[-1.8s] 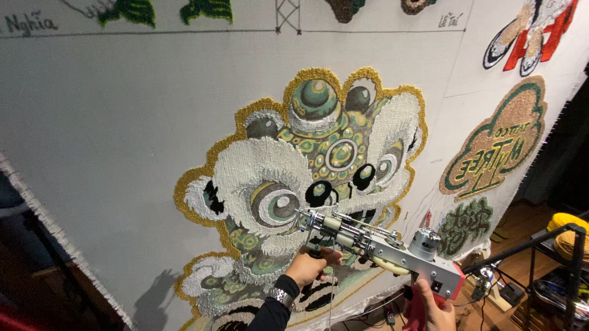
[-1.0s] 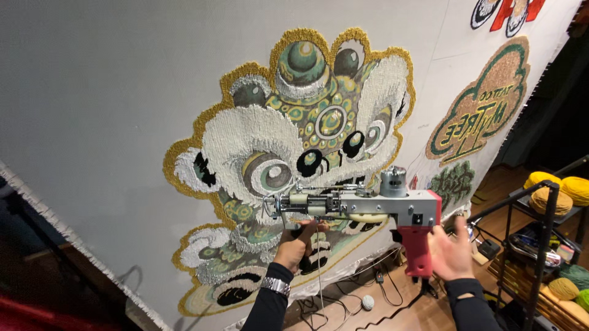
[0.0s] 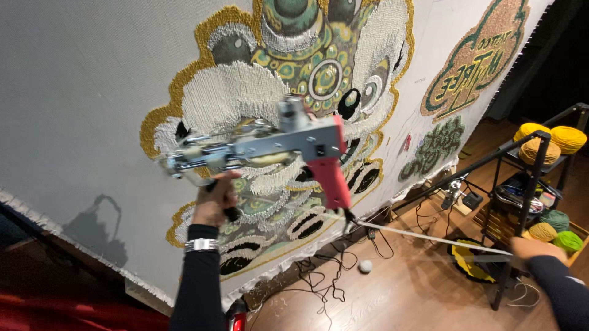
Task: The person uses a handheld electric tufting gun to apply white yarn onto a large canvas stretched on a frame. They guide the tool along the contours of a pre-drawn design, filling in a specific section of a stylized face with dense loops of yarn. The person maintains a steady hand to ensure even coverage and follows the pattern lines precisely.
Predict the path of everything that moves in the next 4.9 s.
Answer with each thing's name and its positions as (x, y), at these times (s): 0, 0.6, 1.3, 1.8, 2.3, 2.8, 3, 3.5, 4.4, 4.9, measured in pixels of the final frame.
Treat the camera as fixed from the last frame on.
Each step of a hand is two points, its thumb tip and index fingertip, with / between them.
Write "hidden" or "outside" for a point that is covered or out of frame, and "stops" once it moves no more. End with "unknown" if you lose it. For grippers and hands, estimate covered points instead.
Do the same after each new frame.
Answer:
tufting gun with red handle: (271, 147) (289, 155) (328, 157) (372, 168) (382, 174) (383, 174) (380, 173) (380, 169) (363, 95) (353, 74)
white yarn strand: (423, 237) (552, 40) (303, 223) stops
left hand: (229, 176)/(237, 178) (246, 181)/(255, 182) (277, 179)/(286, 181) (311, 194)/(320, 189) (320, 207)/(316, 209) (322, 205)/(318, 208) (319, 194)/(327, 194) (315, 191)/(324, 189) (289, 120)/(280, 135) (284, 100)/(273, 118)
right hand: (507, 238)/(511, 242) (533, 60)/(531, 69) (406, 162)/(392, 161) (401, 185)/(388, 196) (414, 194)/(398, 203) (412, 194)/(397, 204) (410, 192)/(396, 201) (410, 187)/(395, 196) (381, 127)/(372, 138) (364, 103)/(362, 115)

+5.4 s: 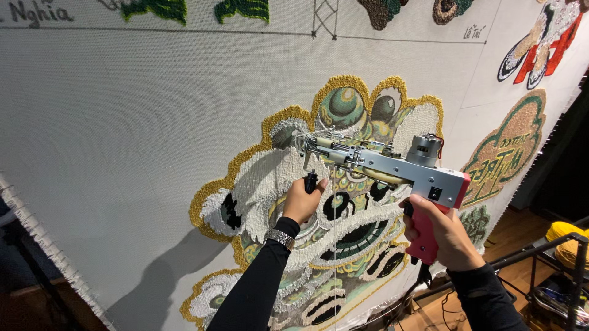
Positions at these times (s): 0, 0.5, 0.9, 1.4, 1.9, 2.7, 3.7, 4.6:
tufting gun with red handle: (396, 168) (392, 164) (389, 163) (369, 158) (360, 157) (366, 157) (399, 170) (390, 167)
white yarn strand: (335, 244) (335, 244) (335, 244) (335, 244) (335, 244) (335, 244) (329, 241) (322, 243)
left hand: (326, 181)/(313, 198) (323, 180)/(312, 195) (323, 178)/(311, 193) (311, 168)/(299, 183) (305, 166)/(297, 181) (308, 165)/(300, 173) (336, 177)/(340, 180) (329, 183)/(328, 191)
right hand: (414, 198)/(409, 207) (413, 194)/(408, 202) (409, 191)/(408, 201) (378, 186)/(380, 190) (367, 188)/(368, 195) (372, 186)/(370, 196) (423, 202)/(399, 206) (410, 195)/(389, 203)

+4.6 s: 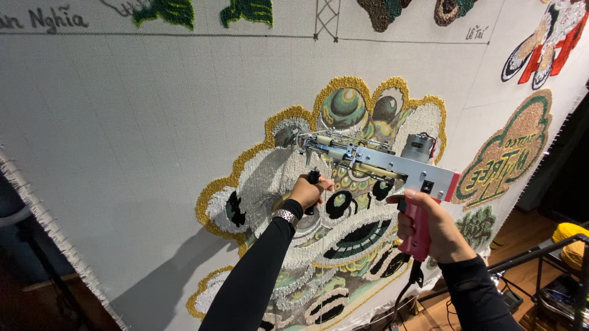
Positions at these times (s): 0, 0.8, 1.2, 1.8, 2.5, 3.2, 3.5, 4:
tufting gun with red handle: (391, 165) (365, 157) (364, 156) (369, 157) (398, 168) (396, 171) (394, 169) (380, 161)
white yarn strand: (322, 239) (299, 242) (296, 240) (300, 239) (333, 239) (329, 243) (327, 243) (321, 238)
left hand: (331, 181)/(330, 189) (310, 169)/(310, 172) (308, 165)/(307, 167) (310, 162)/(308, 165) (339, 175)/(339, 177) (336, 182)/(336, 185) (334, 183)/(333, 189) (326, 173)/(325, 173)
right hand: (411, 193)/(389, 201) (371, 184)/(366, 195) (369, 183)/(368, 196) (373, 183)/(369, 195) (419, 201)/(393, 205) (416, 202)/(392, 208) (413, 199)/(390, 207) (391, 192)/(377, 199)

